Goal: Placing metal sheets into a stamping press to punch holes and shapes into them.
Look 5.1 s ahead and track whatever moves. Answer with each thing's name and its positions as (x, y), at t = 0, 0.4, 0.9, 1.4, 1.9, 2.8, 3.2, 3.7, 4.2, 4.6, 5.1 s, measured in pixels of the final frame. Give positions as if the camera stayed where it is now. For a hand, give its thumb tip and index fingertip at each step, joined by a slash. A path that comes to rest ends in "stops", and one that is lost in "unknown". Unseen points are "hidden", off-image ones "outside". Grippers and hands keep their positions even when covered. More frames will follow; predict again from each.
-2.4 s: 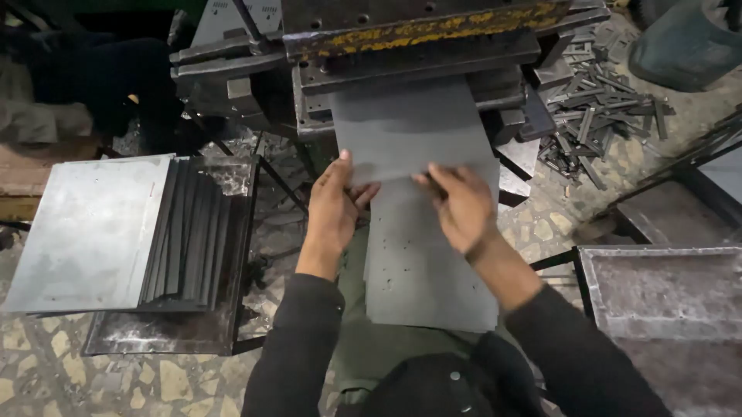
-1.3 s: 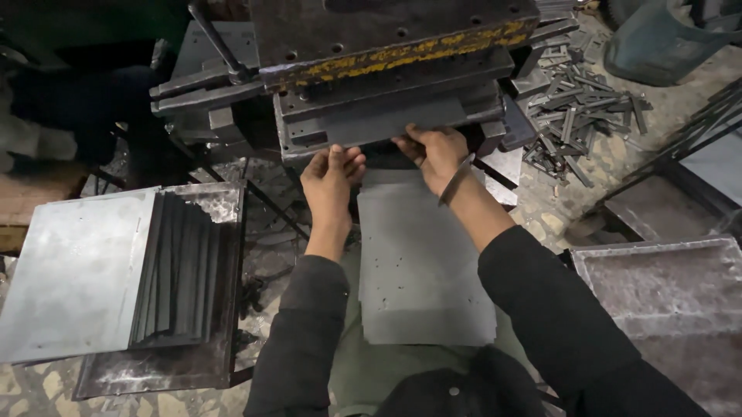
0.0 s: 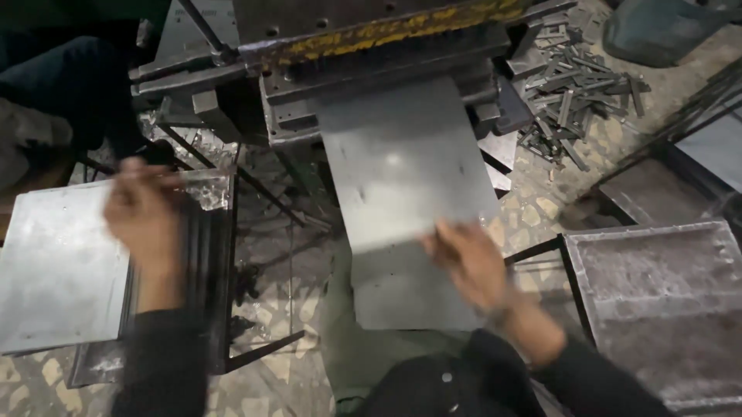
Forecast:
grey metal sheet: (401, 160) (413, 248) stops
grey metal sheet: (60, 266) (60, 266) (53, 260) (43, 285) (28, 294) (388, 126) (377, 94) (387, 91) (385, 90) (389, 98) (403, 137)
left hand: (132, 165)/(160, 174) (175, 282)/(115, 266) (45, 264)/outside (130, 254)/(79, 263) outside (327, 159)/(330, 162) (313, 128)/(323, 131) (325, 128)/(333, 132) (324, 128)/(336, 136) (324, 126)/(341, 141) (115, 219)/(87, 214)
right hand: (448, 227)/(445, 235) (449, 334)/(435, 359) (445, 280)/(434, 294) (436, 277)/(424, 293) (442, 284)/(430, 296) (412, 160)/(411, 167) (393, 111)/(392, 117) (404, 110)/(408, 117) (403, 110)/(404, 121) (402, 106)/(397, 117) (428, 185)/(415, 199)

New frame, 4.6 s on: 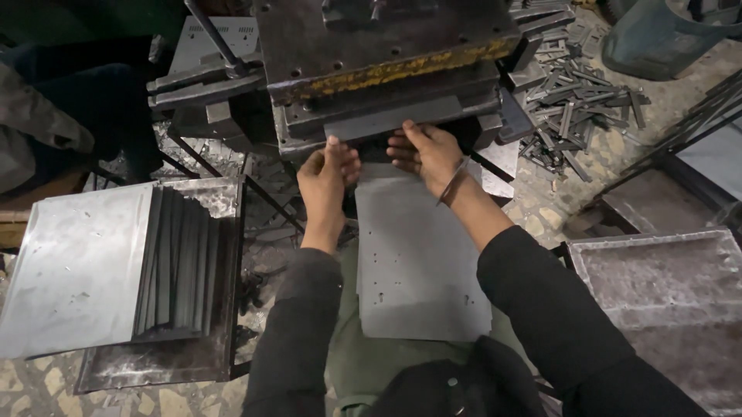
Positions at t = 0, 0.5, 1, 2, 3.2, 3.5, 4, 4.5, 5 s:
grey metal sheet: (392, 112) (403, 150) (415, 265) (415, 265) (415, 265) (415, 265) (415, 265) (415, 265) hidden
grey metal sheet: (77, 268) (72, 264) (66, 293) (388, 167) (378, 103) (385, 104) (390, 112) (398, 117) (419, 255)
left hand: (330, 138)/(346, 152) (128, 226)/(102, 221) (11, 374)/(28, 368) (400, 220)/(383, 211) (327, 144)/(334, 147) (334, 143)/(339, 147) (335, 144)/(345, 151) (273, 151)/(308, 172) (351, 243)/(348, 238)
right hand: (406, 119)/(401, 129) (430, 196)/(417, 209) (448, 329)/(436, 351) (445, 223)/(440, 230) (419, 119)/(424, 123) (426, 118)/(430, 125) (425, 117)/(430, 124) (414, 122)/(413, 135) (449, 319)/(434, 344)

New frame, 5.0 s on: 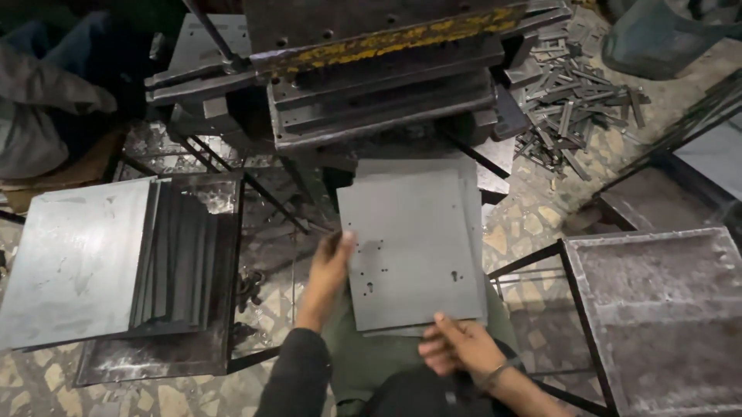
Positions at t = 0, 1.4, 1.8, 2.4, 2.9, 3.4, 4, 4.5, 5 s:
grey metal sheet: (409, 251) (419, 247) (408, 234) stops
grey metal sheet: (75, 263) (75, 263) (75, 263) (107, 280) (344, 208) (378, 95) (382, 97) (387, 98) (389, 108)
left hand: (344, 240)/(342, 235) (356, 179)/(348, 190) (282, 187)/(270, 178) (164, 305)/(135, 285) (281, 241)/(285, 228) (323, 145)/(332, 146) (322, 137)/(327, 139) (328, 136)/(343, 143) (327, 138)/(351, 156)
right hand: (442, 316)/(428, 341) (494, 202)/(484, 202) (516, 209)/(512, 202) (479, 229)/(473, 219) (407, 303)/(398, 288) (401, 128)/(401, 132) (398, 116)/(404, 119) (404, 115)/(412, 118) (407, 113)/(408, 117)

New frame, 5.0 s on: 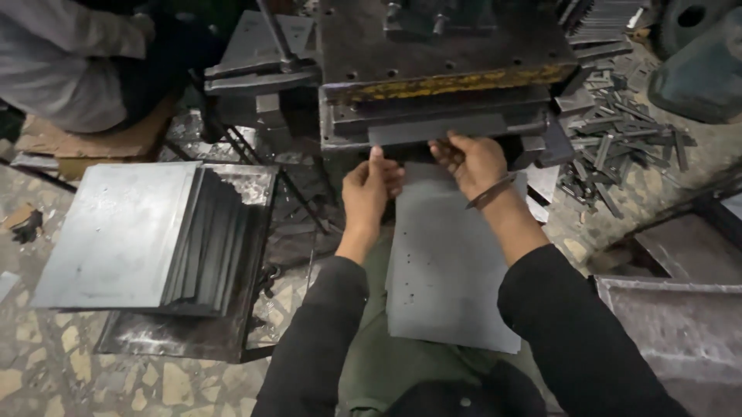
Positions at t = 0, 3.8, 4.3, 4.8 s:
grey metal sheet: (437, 125) (453, 259) stops
left hand: (374, 149)/(393, 168) (88, 335)/(80, 325) (84, 339)/(81, 327) (52, 309)/(56, 311)

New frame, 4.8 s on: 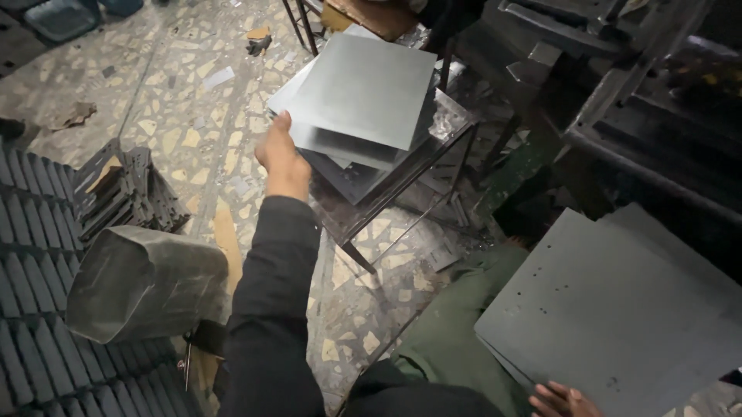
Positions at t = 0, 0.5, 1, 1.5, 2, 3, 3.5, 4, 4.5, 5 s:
grey metal sheet: (362, 93) (329, 150) (542, 239) (716, 202) (720, 199) (717, 209) (642, 333) (599, 333) (594, 340) (594, 340)
grey metal sheet: hidden hidden (361, 120) (361, 120) (361, 120) (361, 120) (356, 112) (341, 108) (580, 233) (713, 197)
left hand: (283, 118)/(280, 121) (250, 203)/(266, 199) (432, 245)/(441, 244) (628, 192)/(615, 191) (637, 180)/(634, 188) (643, 190)/(638, 217) (324, 126)/(297, 121) (281, 138)/(289, 132) (468, 255)/(468, 252) (621, 186)/(606, 183)
right hand: (576, 396)/(555, 387) (550, 389)/(525, 389) (513, 369)/(505, 347) (723, 242)/(713, 253) (741, 220)/(729, 238) (740, 228)/(727, 233) outside/(591, 414) outside/(567, 409) (571, 376)/(565, 339) (718, 248)/(706, 249)

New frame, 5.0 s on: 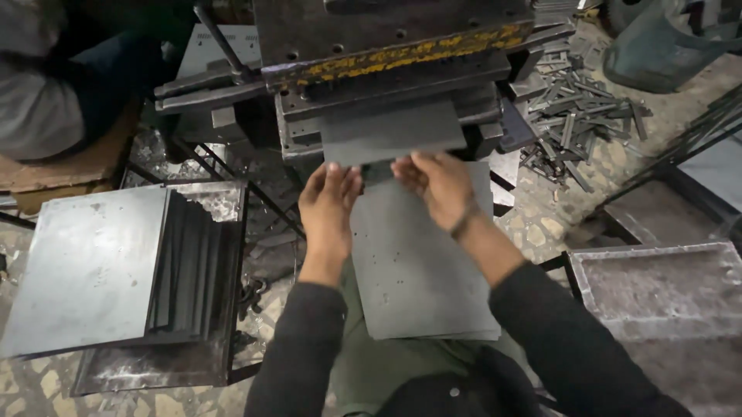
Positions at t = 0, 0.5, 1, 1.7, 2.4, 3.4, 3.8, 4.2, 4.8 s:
grey metal sheet: (392, 122) (390, 116) (390, 113) (393, 116) (400, 117) (408, 130) (449, 247) (429, 261) (426, 277)
grey metal sheet: (88, 270) (88, 270) (88, 270) (88, 270) (88, 270) (88, 270) (79, 276) (51, 296) (403, 177)
left hand: (332, 164)/(331, 164) (327, 149)/(329, 151) (329, 147)/(332, 148) (328, 150)/(332, 149) (339, 147)/(336, 149) (205, 152)/(217, 162) (169, 273)/(109, 273) (105, 339)/(87, 320) (337, 197)/(342, 198)
right hand: (416, 153)/(414, 157) (411, 132)/(413, 134) (414, 130)/(417, 131) (414, 133)/(413, 136) (421, 132)/(420, 135) (418, 144)/(417, 153) (469, 318)/(461, 321) (458, 315)/(448, 330) (431, 222)/(423, 231)

